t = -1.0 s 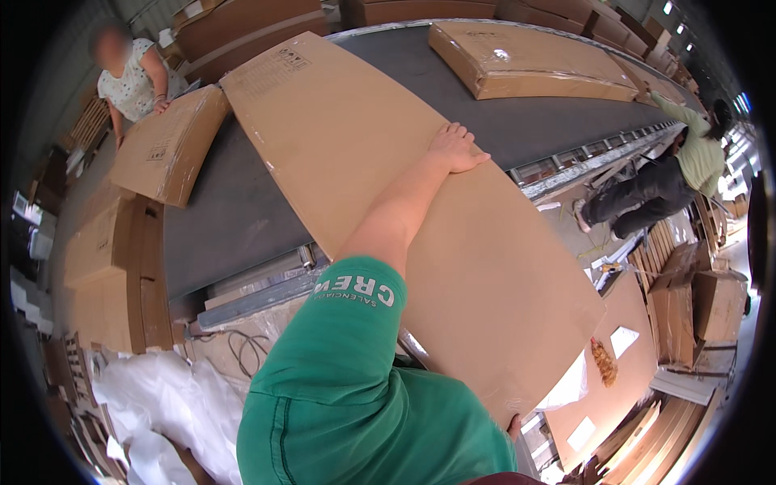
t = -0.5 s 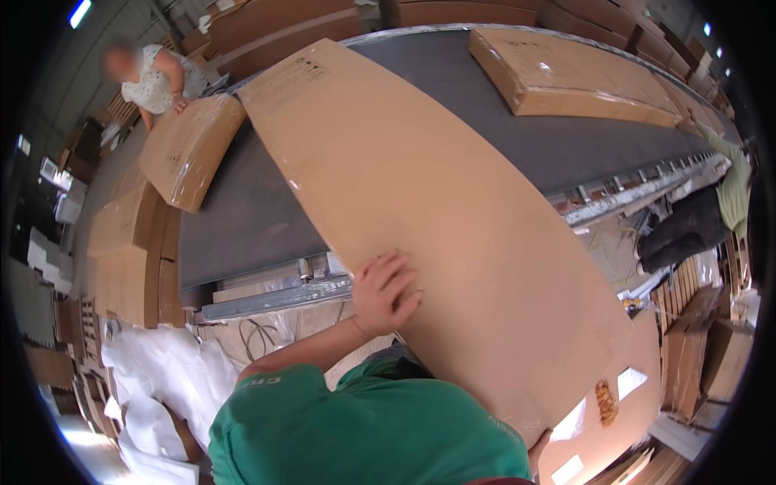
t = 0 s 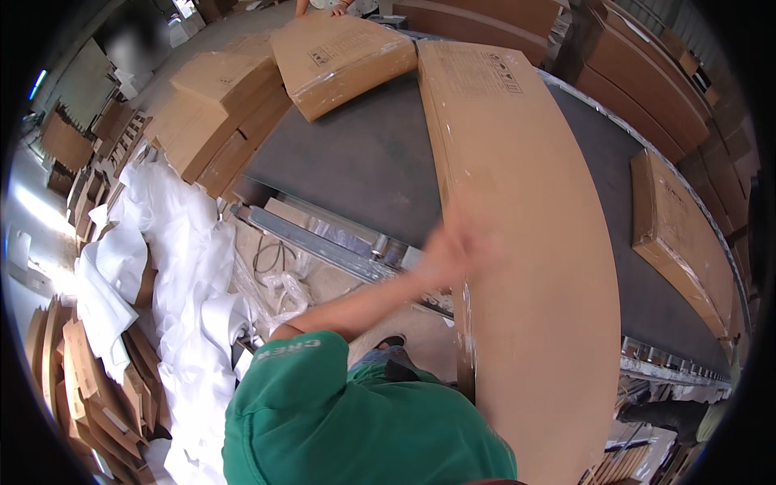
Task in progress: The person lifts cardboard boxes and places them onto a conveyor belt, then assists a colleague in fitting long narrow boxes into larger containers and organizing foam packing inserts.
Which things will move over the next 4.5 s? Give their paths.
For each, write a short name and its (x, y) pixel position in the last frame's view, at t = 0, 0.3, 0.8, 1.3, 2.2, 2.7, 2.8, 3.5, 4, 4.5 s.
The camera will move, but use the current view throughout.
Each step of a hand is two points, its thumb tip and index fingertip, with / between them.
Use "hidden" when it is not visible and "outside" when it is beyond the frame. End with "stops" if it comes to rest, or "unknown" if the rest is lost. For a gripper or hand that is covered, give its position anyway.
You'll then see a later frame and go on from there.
long flat cardboard box: (527, 230) (550, 275) (616, 321) (642, 331) (640, 309) (663, 343) (664, 341) (676, 355) (699, 355) (689, 349)
left hand: (483, 236)/(470, 193) (529, 265)/(528, 255) (590, 365)/(596, 354) (602, 361)/(607, 352) (632, 370)/(635, 358) (666, 385)/(676, 367) (673, 374)/(682, 353) (684, 364)/(684, 344) (688, 375)/(689, 359) (657, 414)/(654, 416)
right hand: (548, 483)/(541, 470) (557, 481)/(549, 468) (612, 442)/(602, 430) (630, 429)/(623, 420) (660, 406)/(654, 394) (664, 401)/(657, 393) (666, 399)/(660, 388) (599, 452)/(594, 452) (639, 441)/(639, 438) (694, 377)/(696, 367)

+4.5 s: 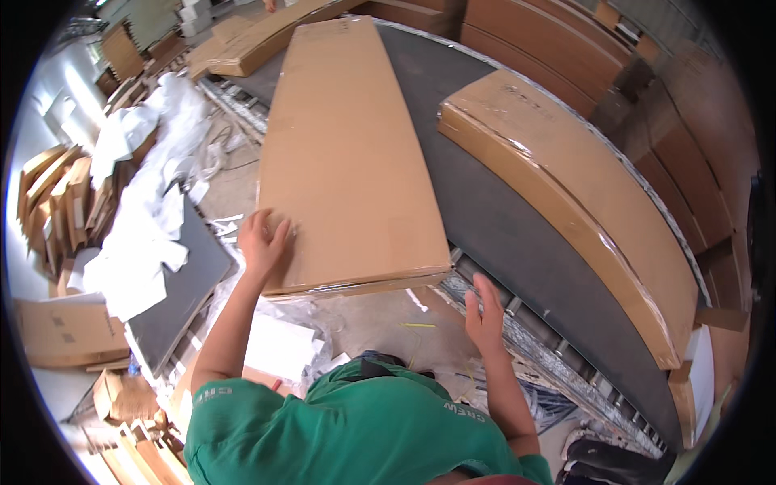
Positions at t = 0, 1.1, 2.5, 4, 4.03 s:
long flat cardboard box: (343, 139) (359, 100) (391, 72) (429, 79) (439, 83)
left hand: (285, 225)/(272, 212) (330, 202)/(325, 206) (357, 157)/(352, 161) (368, 99)/(365, 94) (384, 113)/(382, 108)
right hand: (468, 295)/(477, 278) (490, 159)/(487, 152) (473, 124)/(472, 122) (472, 218)/(483, 207) (475, 238)/(487, 227)

